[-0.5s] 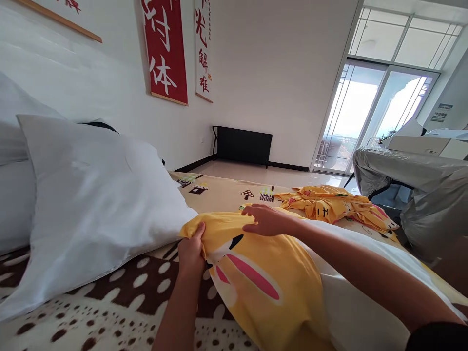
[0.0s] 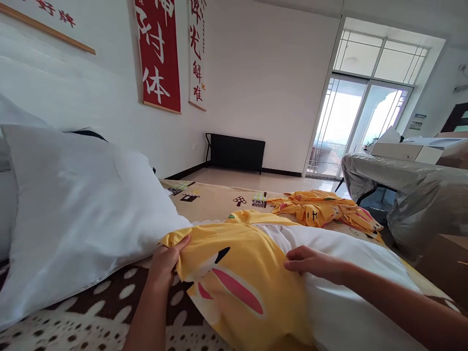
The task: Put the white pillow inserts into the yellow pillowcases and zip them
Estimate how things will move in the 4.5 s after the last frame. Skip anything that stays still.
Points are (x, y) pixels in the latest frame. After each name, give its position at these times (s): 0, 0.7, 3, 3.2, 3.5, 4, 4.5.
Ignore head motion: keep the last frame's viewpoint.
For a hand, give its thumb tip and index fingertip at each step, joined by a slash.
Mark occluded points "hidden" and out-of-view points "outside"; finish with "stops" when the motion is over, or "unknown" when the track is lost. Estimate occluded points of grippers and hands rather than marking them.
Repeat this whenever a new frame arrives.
yellow cartoon-print pillowcase: (245, 278) (236, 284) (228, 286) (228, 283) (233, 276) (237, 279) (236, 272)
white pillow insert: (351, 288) (351, 288) (334, 279) (334, 276) (344, 268) (345, 270) (356, 286)
left hand: (193, 237)/(188, 240) (188, 248)/(188, 247) (189, 244)/(182, 246) (192, 246)/(188, 245) (185, 244)/(190, 239) (200, 257)/(200, 250) (191, 249)/(190, 246)
right hand: (283, 270)/(292, 275) (287, 343)/(295, 334) outside outside/(265, 346) (282, 323)/(279, 318) outside/(283, 350) (268, 339)/(272, 326)

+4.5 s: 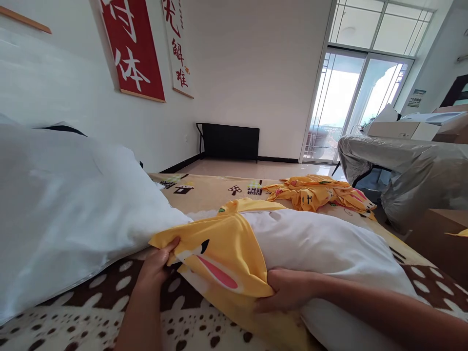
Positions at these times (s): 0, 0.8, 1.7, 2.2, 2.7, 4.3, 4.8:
yellow cartoon-print pillowcase: (227, 258) (246, 267) (250, 289) (255, 283) (251, 271) (285, 225) (293, 209)
white pillow insert: (325, 253) (325, 253) (325, 253) (325, 253) (330, 263) (383, 214) (417, 225)
left hand: (181, 240)/(180, 237) (175, 236)/(167, 238) (261, 237)/(260, 243) (259, 228)/(250, 221) (248, 229)/(245, 230) unknown
right hand: (257, 319)/(261, 306) (283, 239)/(287, 242) unknown

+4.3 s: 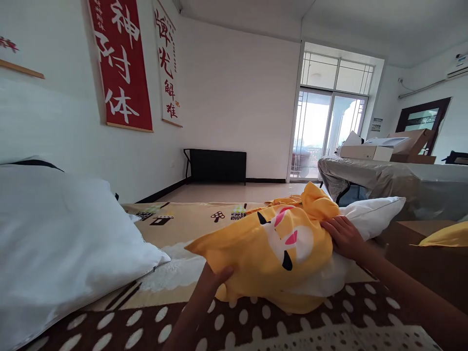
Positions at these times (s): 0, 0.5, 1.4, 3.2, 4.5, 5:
yellow cartoon-print pillowcase: (260, 253) (262, 236) (324, 254) (327, 265) stops
white pillow insert: (344, 234) (361, 243) (391, 247) stops
right hand: (326, 232)/(319, 227) (321, 221)/(318, 217) (263, 246)/(255, 231) (246, 272)/(239, 264) (244, 280)/(245, 288) (250, 268)/(240, 269)

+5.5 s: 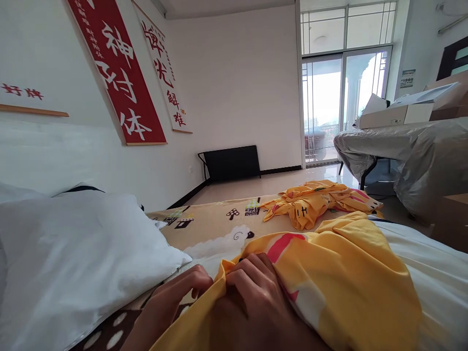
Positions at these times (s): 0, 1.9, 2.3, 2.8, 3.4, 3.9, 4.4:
yellow cartoon-print pillowcase: (333, 283) (269, 291) (330, 286) (335, 283) stops
left hand: (208, 284)/(198, 307) (189, 266)/(196, 271) (208, 280)/(212, 283) (215, 299)/(219, 303) (223, 293)/(225, 304) (226, 288)/(231, 290) (205, 292)/(210, 308)
right hand: (226, 288)/(228, 303) (277, 242)/(268, 245) (244, 288)/(230, 259) (245, 278)/(231, 285) (231, 306)/(232, 322) (244, 270)/(251, 278) (249, 266)/(242, 275)

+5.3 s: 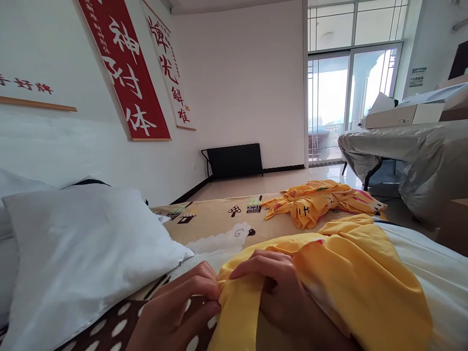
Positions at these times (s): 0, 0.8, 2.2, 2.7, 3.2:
left hand: (220, 300)/(221, 311) (227, 266)/(236, 278) unknown
right hand: (243, 286)/(233, 285) (253, 262)/(258, 262) (247, 295)/(248, 299) (254, 281)/(233, 283) (252, 284)/(240, 282)

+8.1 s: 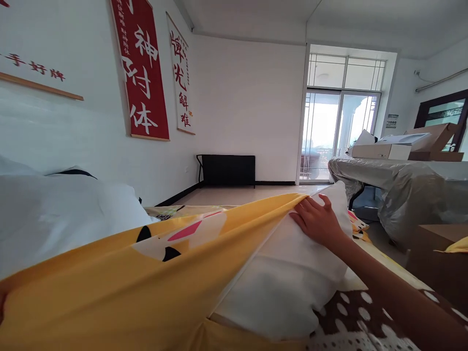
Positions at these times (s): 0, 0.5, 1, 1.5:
yellow cartoon-print pillowcase: (146, 283) (136, 256) (166, 327) (173, 328)
white pillow insert: (282, 278) (307, 288) (304, 313) (315, 314)
right hand: (295, 212)/(296, 209) (338, 195)/(349, 199) (286, 239)/(285, 240) (281, 232)/(274, 230)

